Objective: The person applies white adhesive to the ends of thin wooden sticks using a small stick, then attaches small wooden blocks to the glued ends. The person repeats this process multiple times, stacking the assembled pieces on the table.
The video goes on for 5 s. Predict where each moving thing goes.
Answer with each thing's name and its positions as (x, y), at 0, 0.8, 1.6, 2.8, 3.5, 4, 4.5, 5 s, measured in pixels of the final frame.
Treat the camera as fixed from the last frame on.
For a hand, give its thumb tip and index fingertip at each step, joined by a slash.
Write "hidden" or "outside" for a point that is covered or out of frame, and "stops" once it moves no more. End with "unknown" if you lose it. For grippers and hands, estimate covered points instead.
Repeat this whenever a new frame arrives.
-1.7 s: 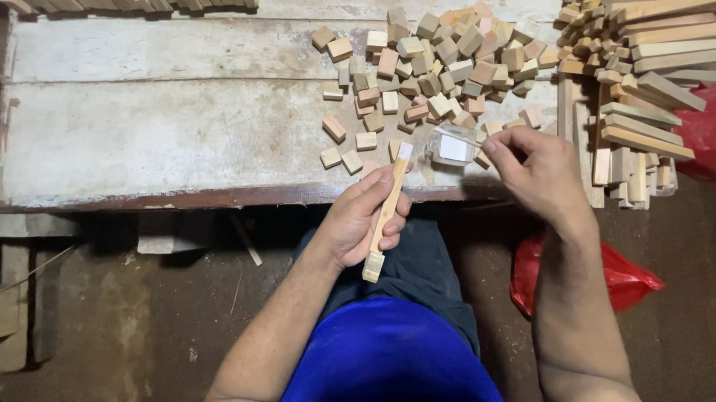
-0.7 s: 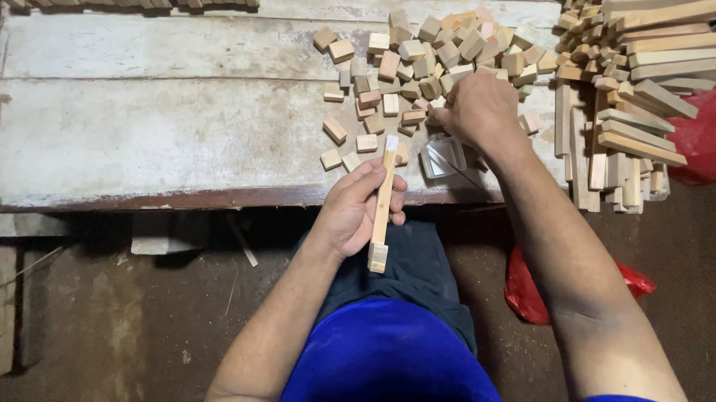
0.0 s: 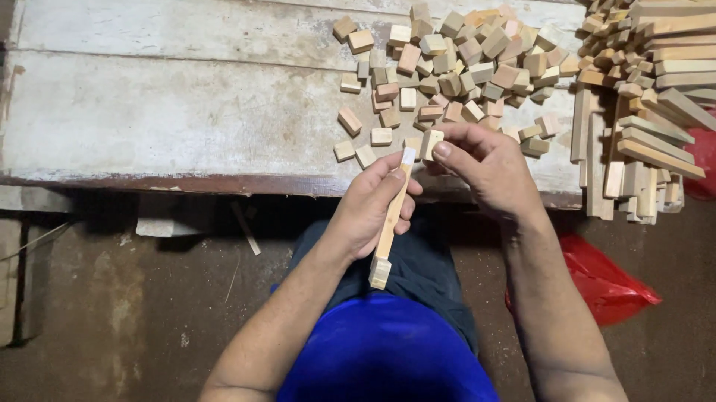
wooden stick with end block: (393, 216) (392, 232) (394, 230) (396, 235) (399, 235) (388, 209) (361, 175) outside
cream wooden block: (432, 144) (417, 167) (423, 170) (413, 173) (418, 175) (389, 139) (343, 102) outside
left hand: (404, 174)/(412, 157) (423, 179)/(418, 169) (427, 184)/(422, 173) (401, 172)/(407, 182) (406, 172)/(409, 183) (379, 146)/(389, 154) (339, 117)/(350, 121) (268, 40)/(277, 36)
right hand: (436, 145)/(434, 128) (429, 159)/(421, 145) (434, 166)/(424, 155) (419, 170)/(410, 168) (421, 167)/(409, 165) (400, 180)/(398, 185) (356, 185)/(370, 189) outside/(341, 12)

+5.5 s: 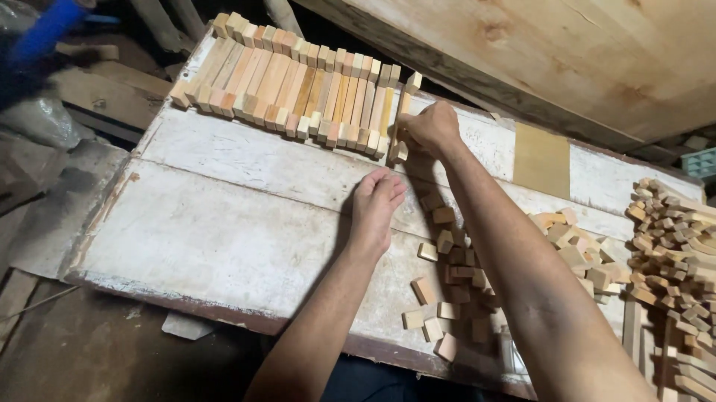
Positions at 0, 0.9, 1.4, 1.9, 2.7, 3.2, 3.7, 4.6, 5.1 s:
plain wooden stick: (714, 398) (714, 398) (714, 398) outside (504, 376) (486, 356) (508, 366) (493, 391) outside
thin glue applicator stick: (552, 383) (552, 383) (552, 383) (552, 383) (552, 383) (552, 387) outside (585, 395) outside
small clear glue container: (512, 355) (512, 355) (512, 355) (512, 355) (512, 355) (527, 360) (567, 378) stops
left hand: (392, 177)/(385, 169) (404, 211)/(408, 204) (541, 376)/(536, 355) outside (535, 379)/(520, 350) (513, 349)/(502, 332) (541, 365)/(530, 346) (520, 383)/(519, 364) (533, 396)/(531, 376)
right hand: (398, 128)/(410, 133) (436, 158)/(434, 168) (574, 384)/(568, 371) (703, 391)/(664, 382) outside (510, 372)/(543, 363) outside/(605, 391) (588, 395)/(587, 394) outside

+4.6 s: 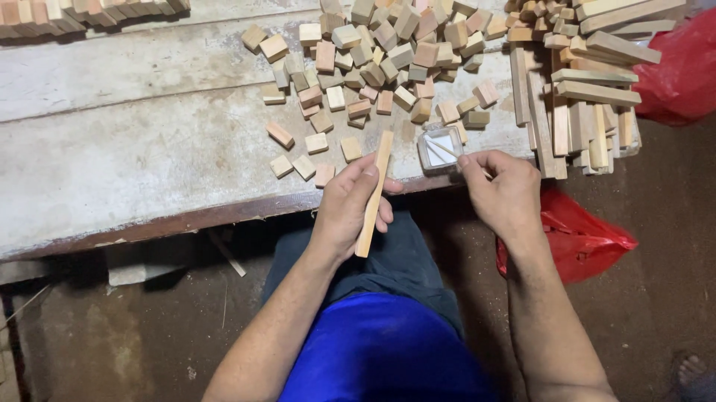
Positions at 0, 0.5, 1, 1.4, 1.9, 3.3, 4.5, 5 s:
plain wooden stick: (374, 194) (383, 201) (384, 204) (384, 205) (383, 207) (354, 166) (365, 204) (317, 199)
thin glue applicator stick: (456, 156) (439, 162) (431, 162) (431, 163) (439, 149) (384, 244) (448, 175) (448, 175)
left hand: (374, 169)/(384, 157) (385, 174)/(395, 162) (385, 176)/(397, 163) (384, 177)/(397, 164) (382, 179)/(394, 167) (340, 139)/(360, 131) (357, 170)/(380, 168) (302, 172)/(319, 158)
right hand: (462, 156)/(463, 156) (455, 169)/(451, 180) (450, 165)/(445, 171) (449, 166)/(446, 171) (463, 156)/(456, 158) (401, 248)/(400, 238) (460, 151)/(470, 121) (350, 110)/(354, 96)

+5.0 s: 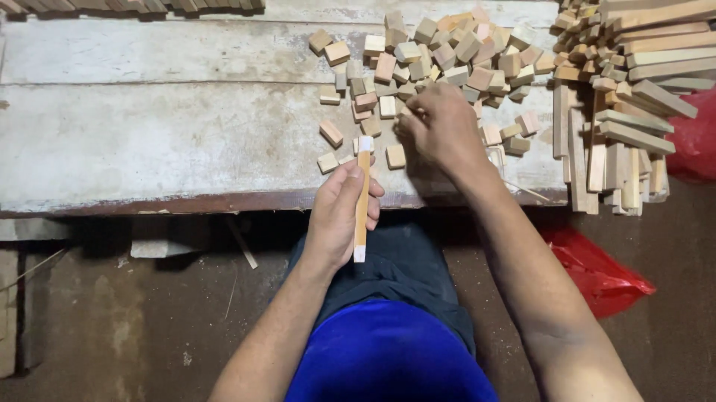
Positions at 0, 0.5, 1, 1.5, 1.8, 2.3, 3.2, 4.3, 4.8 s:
plain wooden stick: (362, 200) (368, 202) (374, 207) (379, 188) (382, 191) (359, 211) (359, 215) (388, 254) (387, 261)
pinkish wooden block: (412, 115) (412, 170) (407, 193) (413, 201) (422, 183) (415, 191) (411, 194) (417, 201) (422, 206)
left hand: (357, 171)/(371, 161) (374, 172)/(382, 160) (398, 188)/(396, 177) (382, 181)/(386, 156) (391, 193)/(392, 159) (410, 209)/(398, 168) (411, 214)/(402, 181) (406, 200)/(417, 213) (409, 208)/(417, 218)
right hand: (404, 122)/(409, 110) (417, 175)/(422, 159) (401, 207)/(416, 173) (406, 202)/(403, 188) (420, 180)/(425, 175) (411, 190)/(419, 183) (406, 193)/(412, 195) (421, 195)/(407, 199) (424, 208)/(407, 198)

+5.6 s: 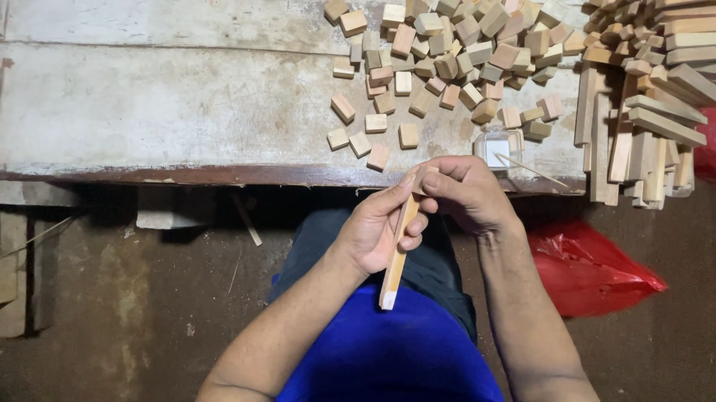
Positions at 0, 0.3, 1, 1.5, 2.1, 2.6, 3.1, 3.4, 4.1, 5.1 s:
plain wooden stick: (399, 242) (399, 243) (401, 234) (396, 216) (364, 228) (356, 241) (321, 216) (337, 220) (352, 225) (364, 238)
pinkish wooden block: (425, 179) (424, 179) (411, 167) (399, 150) (316, 225) (327, 294) (322, 273) (331, 276) (341, 283) (355, 299)
pale beige wooden block: (359, 145) (359, 145) (359, 145) (359, 145) (359, 145) (359, 145) (361, 127) (387, 145) (380, 169) (393, 184)
left hand: (412, 179)/(429, 189) (411, 180)/(427, 189) (400, 177)/(426, 178) (389, 168)/(415, 164) (338, 157)/(383, 196) (362, 239)/(371, 215) (330, 195)/(327, 178) (353, 184)/(354, 172) (385, 188)/(384, 165) (384, 183)/(396, 187)
right hand: (421, 175)/(409, 175) (418, 178)/(407, 176) (419, 158)/(404, 169) (429, 149)/(409, 158) (397, 247)/(402, 245) (378, 155)/(378, 143) (363, 143)/(368, 116) (392, 159)/(387, 132) (385, 185)/(386, 150) (397, 179)/(389, 160)

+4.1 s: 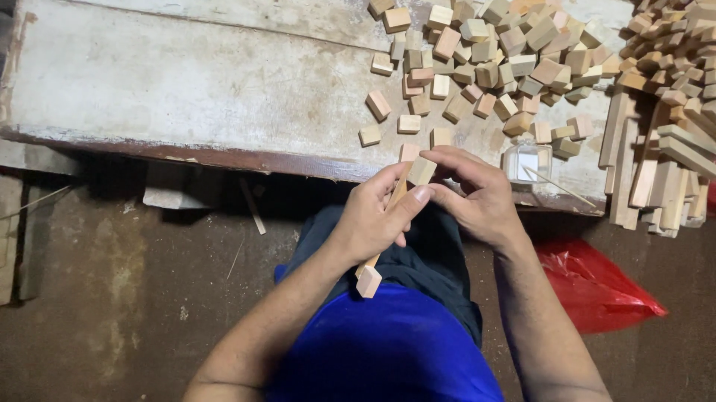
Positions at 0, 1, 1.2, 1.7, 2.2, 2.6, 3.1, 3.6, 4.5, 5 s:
plain wooden stick: (384, 223) (392, 238) (392, 240) (392, 243) (393, 245) (395, 245) (402, 246) (412, 244) (408, 247) (410, 240)
pinkish wooden block: (368, 281) (378, 298) (378, 301) (379, 303) (380, 304) (381, 305) (387, 306) (402, 310) (397, 309) (401, 305)
pale beige wooden block: (421, 171) (429, 186) (430, 188) (430, 188) (431, 190) (430, 190) (432, 188) (435, 183) (435, 187) (430, 175)
left hand: (425, 190)/(421, 166) (419, 185)/(429, 190) (420, 186)/(427, 195) (421, 185)/(429, 198) (420, 189)/(430, 200) (421, 189)/(433, 199) (422, 189)/(435, 200) (425, 184)/(437, 196) (424, 188)/(435, 198) (418, 182)/(435, 187)
right hand: (422, 187)/(427, 151) (434, 182)/(425, 162) (436, 184)/(427, 164) (436, 183)/(429, 166) (435, 188)/(424, 175) (436, 185)/(427, 173) (437, 178)/(427, 170) (432, 181)/(419, 185) (435, 190)/(420, 181) (425, 177)/(418, 183)

